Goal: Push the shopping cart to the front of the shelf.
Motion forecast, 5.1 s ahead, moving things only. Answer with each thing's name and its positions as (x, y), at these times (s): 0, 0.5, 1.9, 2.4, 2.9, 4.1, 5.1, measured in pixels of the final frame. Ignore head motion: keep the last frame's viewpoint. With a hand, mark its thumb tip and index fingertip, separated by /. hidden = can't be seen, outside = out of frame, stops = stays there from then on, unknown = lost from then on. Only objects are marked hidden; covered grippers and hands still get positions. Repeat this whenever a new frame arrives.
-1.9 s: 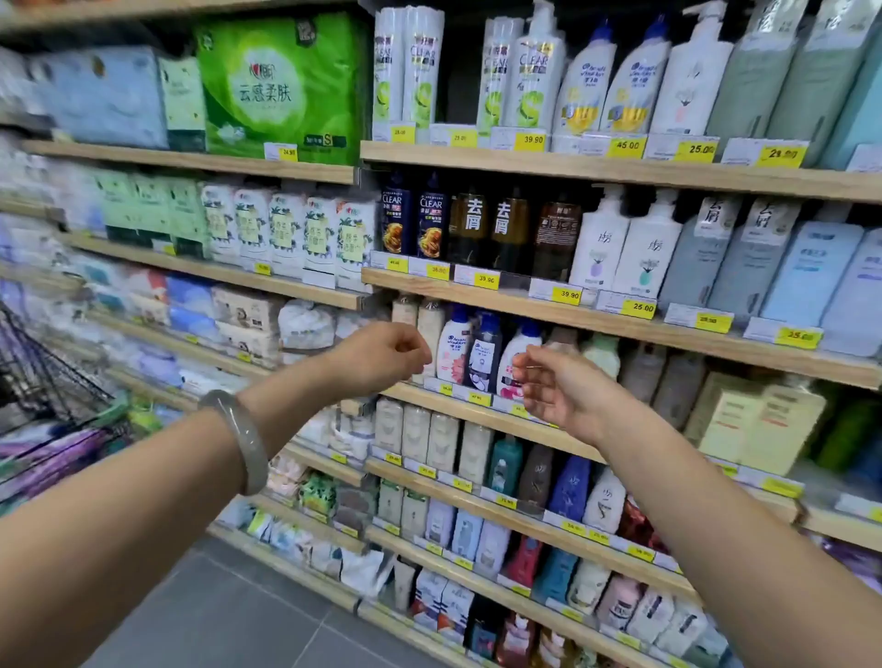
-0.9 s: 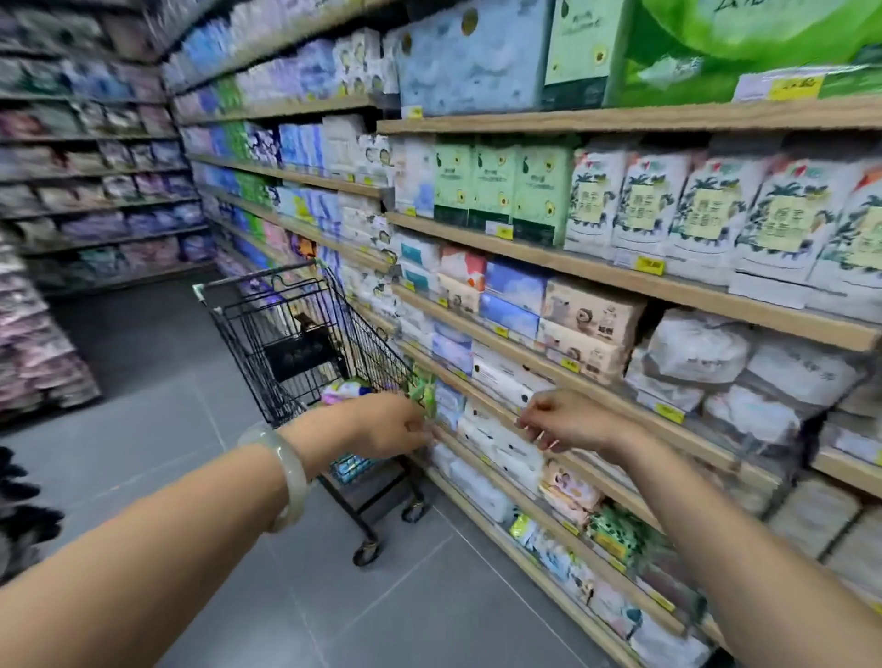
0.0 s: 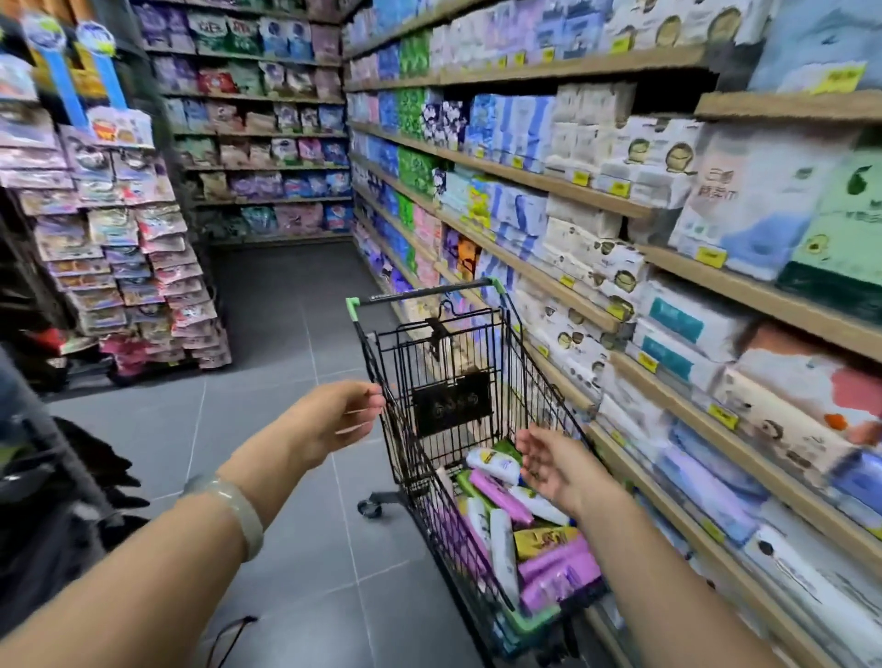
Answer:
black wire shopping cart: (475, 468) (475, 468) (493, 465) (487, 473) (500, 498) outside outside
left hand: (365, 387)/(377, 386) (319, 294)/(325, 295) (420, 290)/(434, 298) (404, 309)/(414, 315) (378, 333)/(386, 339) (446, 413)/(475, 418) outside
right hand: (519, 431)/(508, 433) (426, 343)/(416, 344) (403, 292)/(396, 293) (386, 299)/(376, 309) (362, 325)/(343, 343) (411, 424)/(382, 450) outside

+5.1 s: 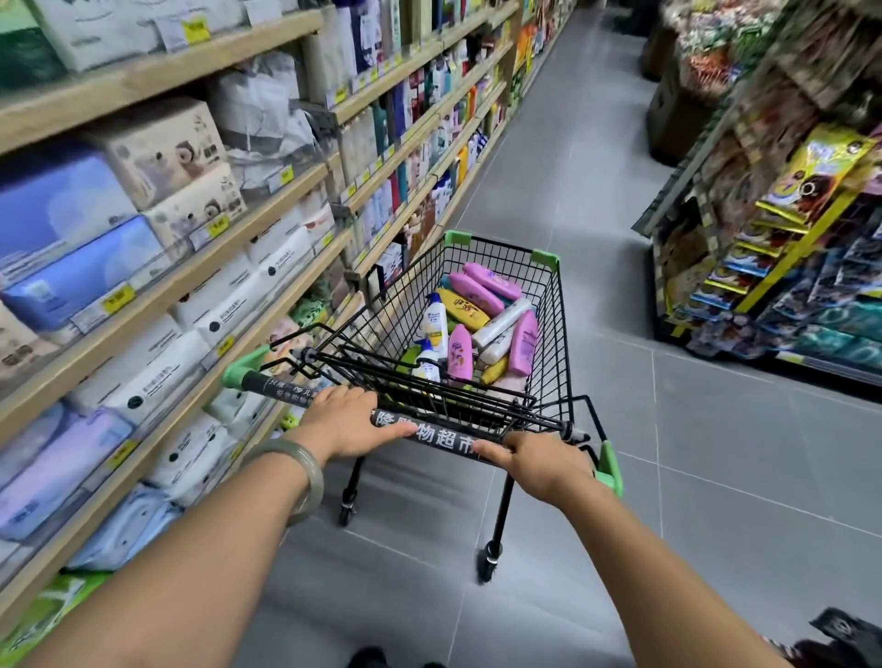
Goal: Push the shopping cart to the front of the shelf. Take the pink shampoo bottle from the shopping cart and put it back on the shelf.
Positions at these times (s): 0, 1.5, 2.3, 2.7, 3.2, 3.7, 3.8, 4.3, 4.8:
black wire shopping cart: (451, 353) (410, 286) (410, 304) stops
pink shampoo bottle: (475, 292) (475, 292) (475, 292) (475, 292) (475, 292) (475, 292) (475, 292) (446, 237) (447, 242)
pink shampoo bottle: (492, 281) (492, 281) (492, 281) (492, 281) (492, 281) (492, 281) (492, 281) (450, 226) (455, 231)
left hand: (415, 424)/(373, 411) (372, 269)/(352, 283) (506, 217)/(501, 227) (495, 211)/(499, 218) (471, 179)/(477, 174) (448, 203)/(452, 200) (447, 212)/(451, 211) (447, 234)/(431, 235) (451, 236)/(425, 243)
right hand: (473, 439)/(498, 450) (418, 287)/(447, 314) (595, 207)/(602, 216) (579, 183)/(584, 191) (526, 164)/(531, 168) (472, 193)/(472, 198) (467, 205)/(468, 209) (454, 229)/(444, 214) (460, 237)/(449, 224)

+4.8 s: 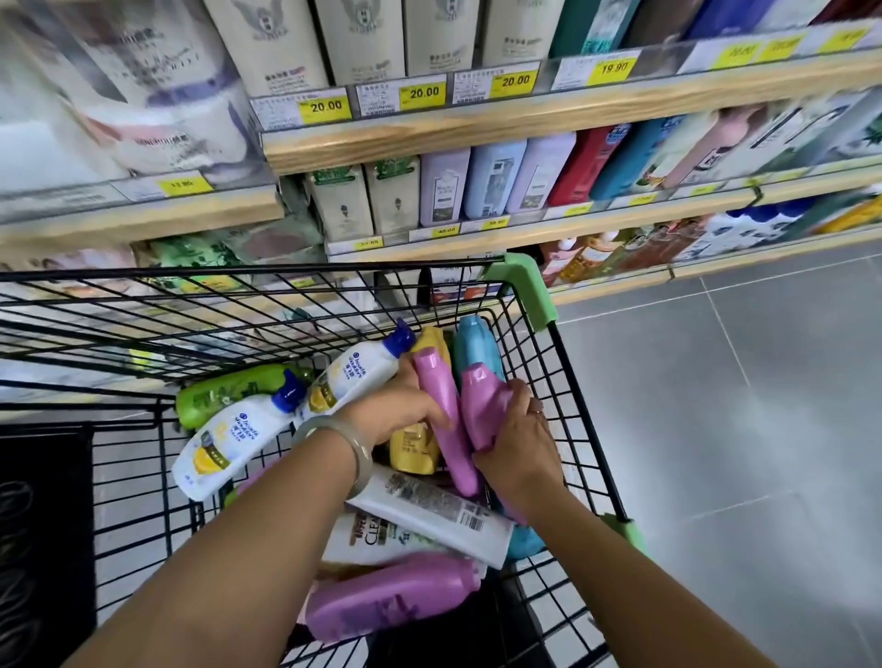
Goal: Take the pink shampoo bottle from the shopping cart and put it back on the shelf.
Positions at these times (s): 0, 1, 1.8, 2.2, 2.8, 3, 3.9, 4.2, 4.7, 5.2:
pink shampoo bottle: (445, 417) (717, 471) hidden hidden hidden hidden hidden hidden hidden hidden
pink shampoo bottle: (487, 420) outside hidden hidden hidden hidden hidden hidden hidden hidden
left hand: (451, 426)/(425, 362) outside/(623, 216) unknown
right hand: (471, 449)/(507, 385) outside unknown

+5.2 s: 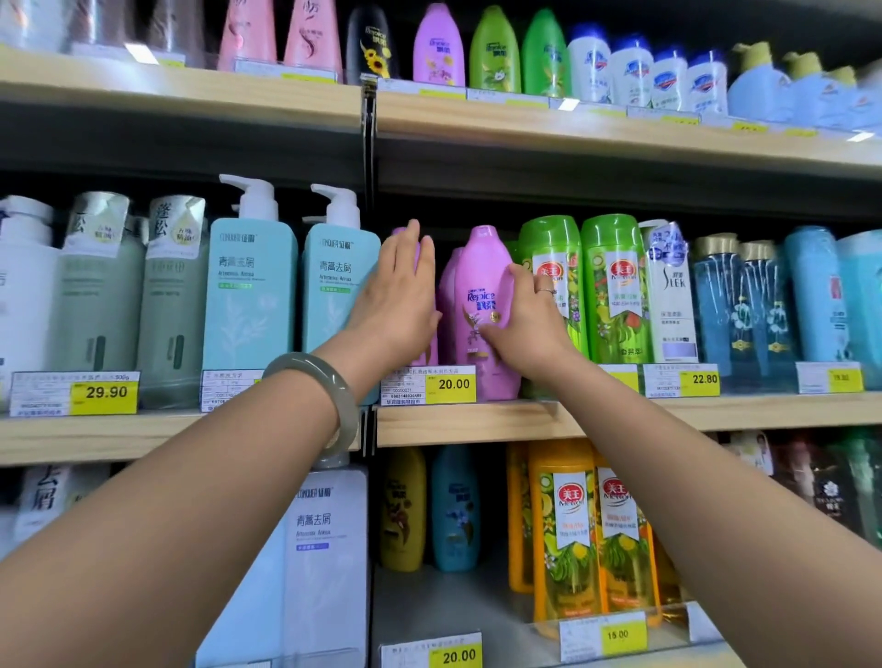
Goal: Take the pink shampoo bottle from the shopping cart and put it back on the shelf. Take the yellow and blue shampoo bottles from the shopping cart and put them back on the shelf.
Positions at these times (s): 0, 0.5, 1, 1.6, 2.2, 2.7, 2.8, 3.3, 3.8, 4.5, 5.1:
left hand: (438, 303)/(421, 230) (442, 340)/(425, 328) (463, 357)/(428, 348) (461, 353)/(426, 351) (464, 349)/(424, 347) (361, 353)/(347, 341) (284, 377)/(274, 367) outside unknown
right hand: (483, 326)/(510, 269) (480, 336)/(488, 319) (473, 340)/(479, 350) (466, 339)/(475, 359) (465, 335)/(476, 359) (392, 373)/(387, 355) (332, 426)/(321, 400) outside unknown

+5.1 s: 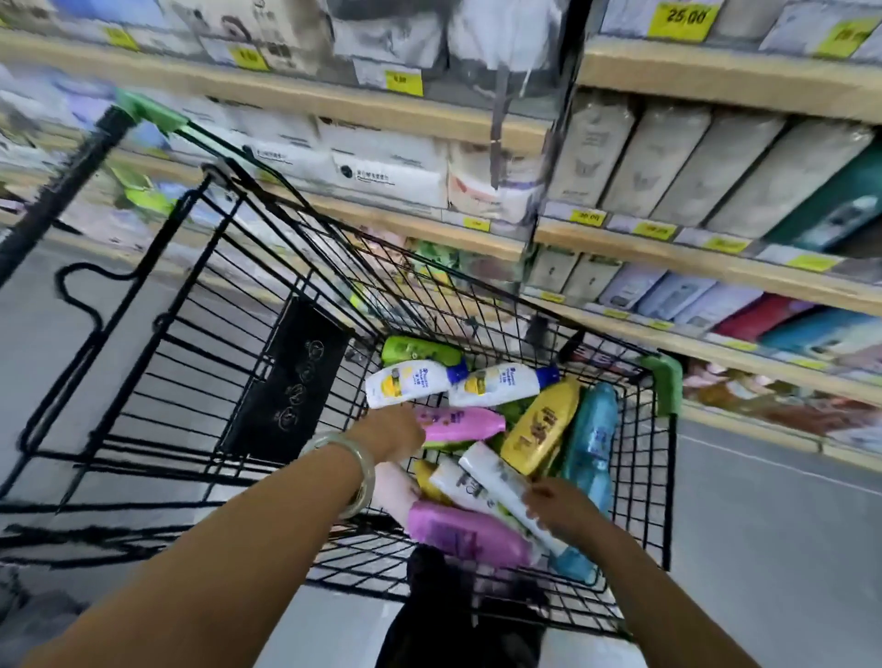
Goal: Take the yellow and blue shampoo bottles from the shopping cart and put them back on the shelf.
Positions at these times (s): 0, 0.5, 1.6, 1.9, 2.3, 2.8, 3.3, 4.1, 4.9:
pink shampoo bottle: (455, 424) (458, 423) (450, 437) (521, 447) (838, 474) hidden hidden hidden hidden
pink shampoo bottle: (469, 534) (459, 532) (464, 525) (560, 531) outside hidden hidden hidden hidden
left hand: (417, 427)/(410, 441) (434, 430)/(436, 428) (448, 479)/(435, 440) (517, 513)/(500, 437) outside/(797, 479) unknown
right hand: (523, 498)/(523, 509) (497, 545)/(513, 531) (478, 520)/(501, 495) (581, 518)/(584, 508) outside unknown

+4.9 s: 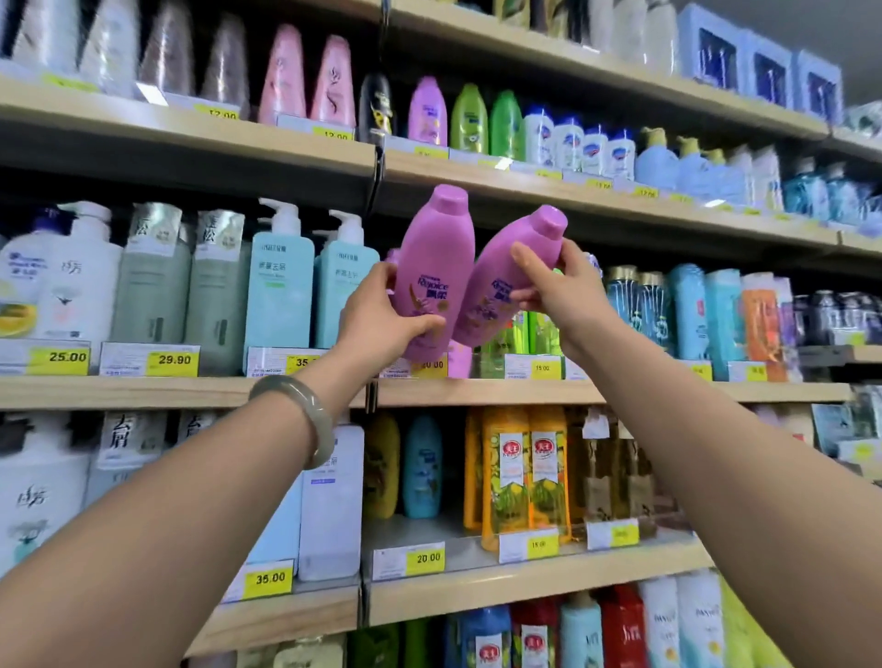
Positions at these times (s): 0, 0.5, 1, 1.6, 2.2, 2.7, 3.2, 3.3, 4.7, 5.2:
pink shampoo bottle: (434, 275) (426, 274) (415, 299) (411, 303) (408, 304) (409, 304) (408, 305) (408, 305) hidden hidden
pink shampoo bottle: (507, 277) (487, 294) (465, 308) (465, 312) (462, 310) (462, 310) (462, 311) (462, 311) hidden hidden
left hand: (446, 318)/(407, 278) (442, 313)/(404, 285) (423, 327)/(387, 300) (433, 338)/(422, 296) (443, 360)/(418, 321) (442, 361)/(425, 333) (404, 385)/(396, 346) (376, 390)/(370, 356) unknown
right hand: (516, 248)/(526, 245) (489, 262)/(496, 259) (458, 259)/(480, 262) (463, 310)/(485, 287) (455, 342)/(468, 316) (445, 346)/(446, 326) (435, 388)/(429, 357) (413, 400)/(409, 374) unknown

